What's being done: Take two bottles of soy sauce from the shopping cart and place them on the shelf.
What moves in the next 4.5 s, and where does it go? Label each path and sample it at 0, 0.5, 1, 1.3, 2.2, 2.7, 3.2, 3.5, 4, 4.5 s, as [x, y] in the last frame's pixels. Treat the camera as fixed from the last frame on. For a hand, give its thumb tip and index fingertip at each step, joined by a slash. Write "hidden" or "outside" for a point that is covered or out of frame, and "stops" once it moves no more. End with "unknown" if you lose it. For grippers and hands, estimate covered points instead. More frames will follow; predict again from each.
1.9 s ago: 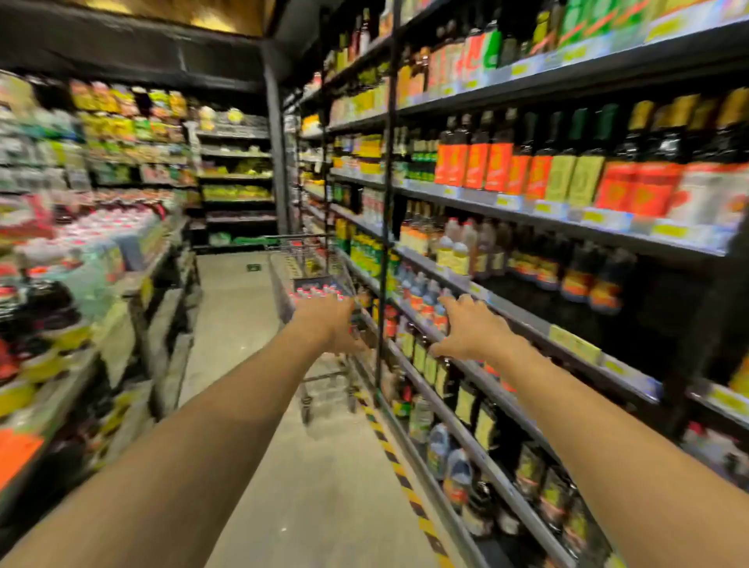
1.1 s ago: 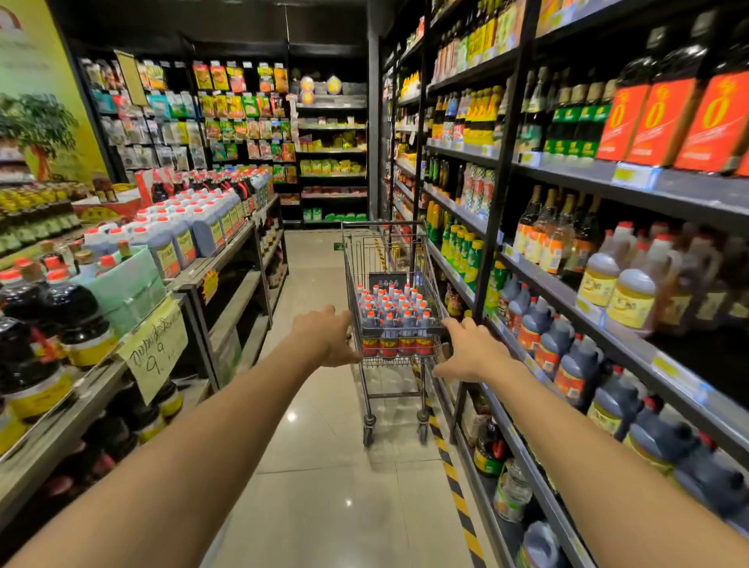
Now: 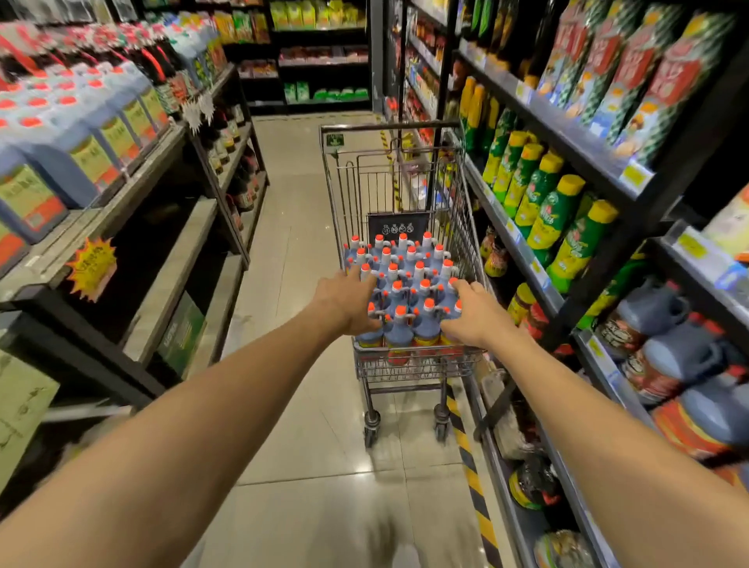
soy sauce jug with red cap: [370, 330] [370, 330] [370, 330] [377, 330] [395, 330] [392, 295] [397, 203] [434, 204] [644, 375] hidden
soy sauce jug with red cap: [399, 329] [399, 329] [399, 329] [400, 337] [412, 343] [428, 291] [473, 203] [496, 218] outside hidden
left hand: [384, 322]/[373, 275] [372, 302]/[364, 273] [368, 312]/[371, 307] [370, 316]/[370, 313] [401, 339]/[389, 320] [407, 306]/[388, 289] [411, 209]/[407, 197] [437, 222]/[447, 195] [673, 429]/[700, 399] unknown
right hand: [441, 322]/[452, 281] [421, 316]/[425, 294] [412, 328]/[412, 320] [412, 339]/[413, 339] [413, 342]/[432, 345] [422, 278]/[441, 291] [501, 154]/[499, 160] [556, 153]/[544, 161] outside unknown

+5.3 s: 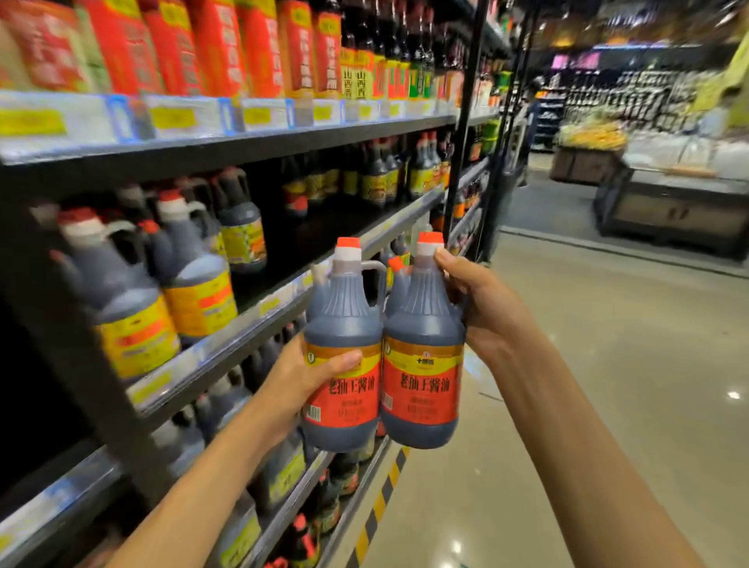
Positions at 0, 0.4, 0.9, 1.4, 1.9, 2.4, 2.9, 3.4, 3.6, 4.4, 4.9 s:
soy sauce jug with red cap: [343, 351] [384, 248] [348, 194] [348, 195] [319, 205] [309, 211] [300, 213] [298, 211] [298, 211] [290, 207] [291, 207]
soy sauce jug with red cap: [421, 348] [437, 229] [393, 178] [402, 172] [396, 177] [391, 179] [359, 199] [349, 197] [337, 196] [308, 201] [305, 202]
left hand: [368, 368]/[356, 328] [407, 247]/[374, 236] [362, 210]/[339, 187] [356, 212]/[325, 182] [332, 209]/[290, 204] [318, 216]/[285, 204] [311, 221]/[266, 210] [307, 221]/[268, 214] [308, 226]/[270, 216] [280, 222]/[254, 190] [285, 219]/[257, 193]
right hand: [434, 254]/[418, 263] [429, 182]/[427, 189] [393, 138]/[382, 145] [392, 142]/[392, 151] [376, 146]/[374, 165] [372, 147]/[368, 157] [333, 165]/[342, 175] [344, 218]/[331, 194] [331, 216]/[318, 196] [303, 217]/[297, 199] [300, 216]/[294, 199]

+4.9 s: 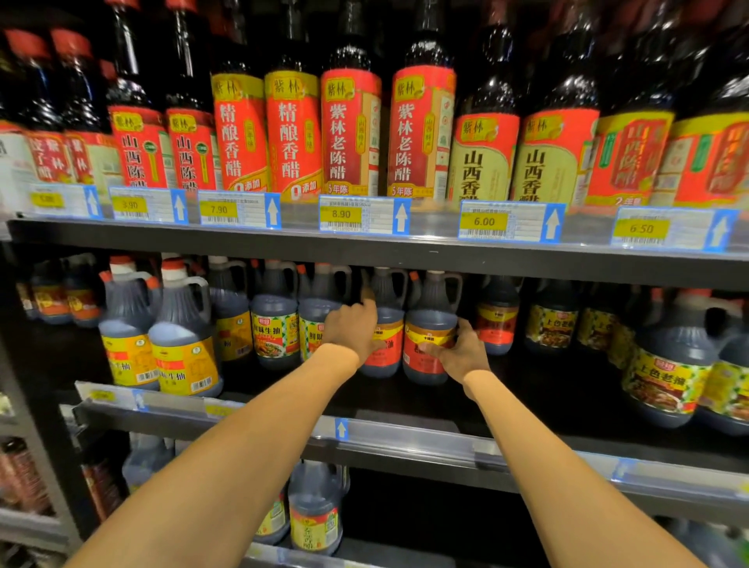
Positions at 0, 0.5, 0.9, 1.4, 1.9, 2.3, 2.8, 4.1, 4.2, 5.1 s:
left hand: [381, 338]/[363, 296] [376, 347]/[357, 301] [355, 363]/[329, 342] outside unknown
right hand: [420, 347]/[447, 323] [412, 357]/[454, 327] [430, 364]/[471, 322] [66, 503]/[117, 384] outside outside outside outside outside outside

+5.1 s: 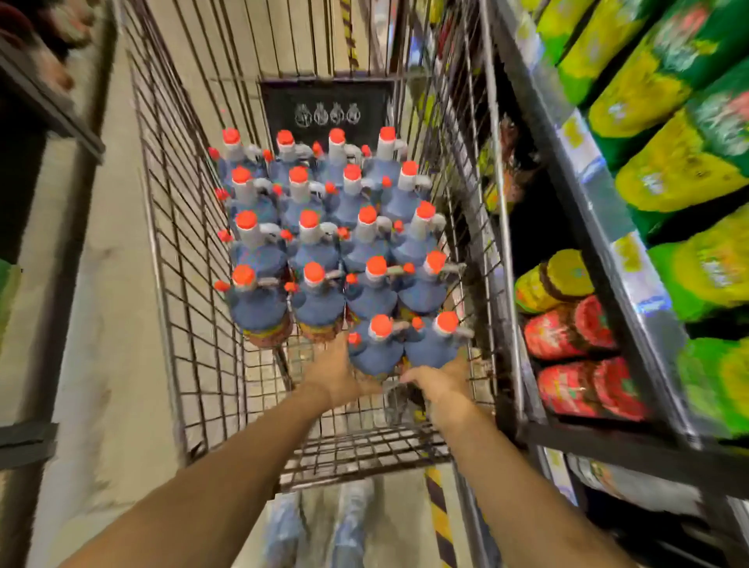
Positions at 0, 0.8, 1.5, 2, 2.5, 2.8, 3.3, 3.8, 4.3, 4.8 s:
soy sauce jug with red cap: [376, 349] [352, 349] [321, 289] hidden hidden hidden hidden hidden hidden hidden
soy sauce jug with red cap: [432, 344] [407, 331] [433, 302] hidden hidden hidden hidden hidden hidden hidden
left hand: [380, 388]/[356, 343] [370, 385]/[349, 337] [348, 327]/[335, 266] unknown
right hand: [397, 379]/[412, 369] [390, 367]/[401, 333] [405, 337]/[415, 272] unknown

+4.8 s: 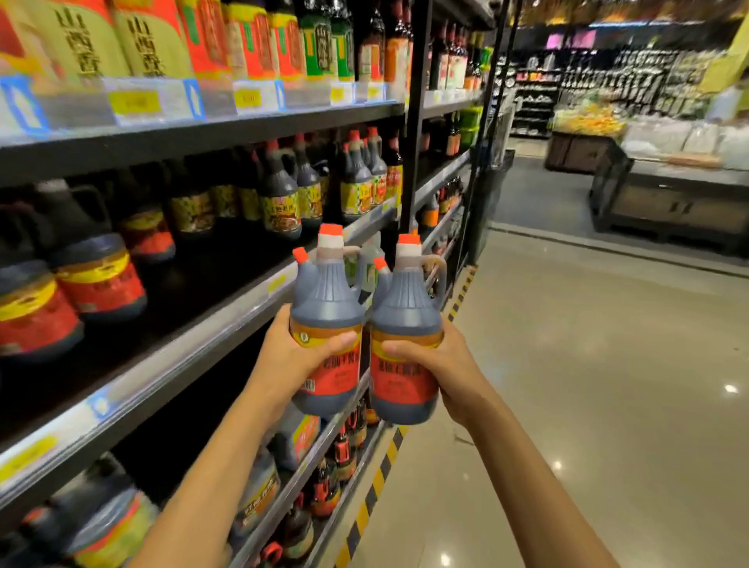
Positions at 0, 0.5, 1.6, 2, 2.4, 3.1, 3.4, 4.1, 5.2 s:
soy sauce jug with red cap: [325, 326] [271, 227] [171, 259] [168, 254] [162, 248] [157, 245] [152, 243] [150, 242] [143, 242]
soy sauce jug with red cap: [405, 335] [362, 209] [266, 224] [255, 221] [234, 221] [215, 221] [213, 221] [211, 222] [249, 210]
left hand: [359, 340]/[331, 304] [309, 228]/[271, 207] [229, 247]/[170, 241] [219, 249]/[158, 237] [195, 247]/[130, 232] [181, 242]/[172, 208] [183, 253]/[181, 236] [181, 232]/[176, 217] [213, 325]/[130, 312]
right hand: [384, 349]/[391, 311] [351, 212]/[348, 195] [266, 251]/[254, 214] [254, 239]/[250, 212] [238, 233]/[240, 211] [214, 228]/[221, 212] [207, 229]/[216, 211] [206, 231]/[215, 211] [243, 301]/[211, 251]

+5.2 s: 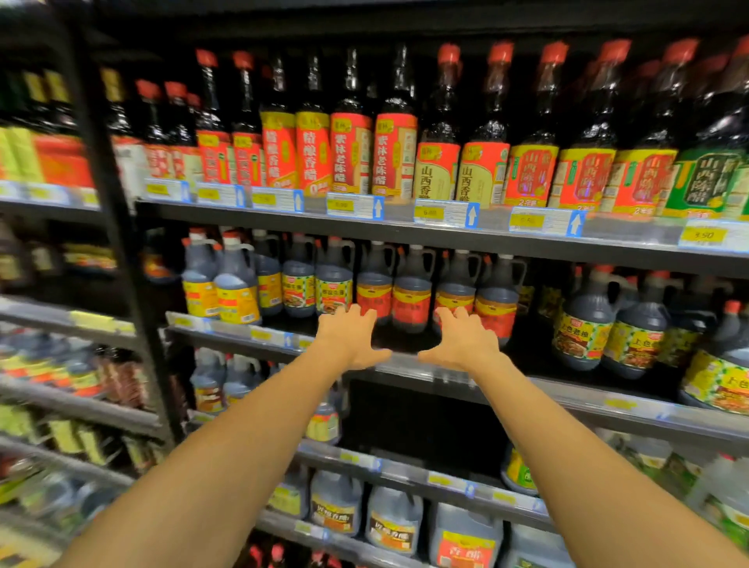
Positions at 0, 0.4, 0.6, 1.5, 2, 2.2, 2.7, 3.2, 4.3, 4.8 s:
left hand: [389, 353]/[370, 317] [209, 411]/[177, 357] [34, 446]/outside outside outside outside outside outside outside outside
right hand: [416, 356]/[439, 315] [241, 409]/[271, 340] [92, 441]/[133, 358] outside outside outside outside outside outside outside

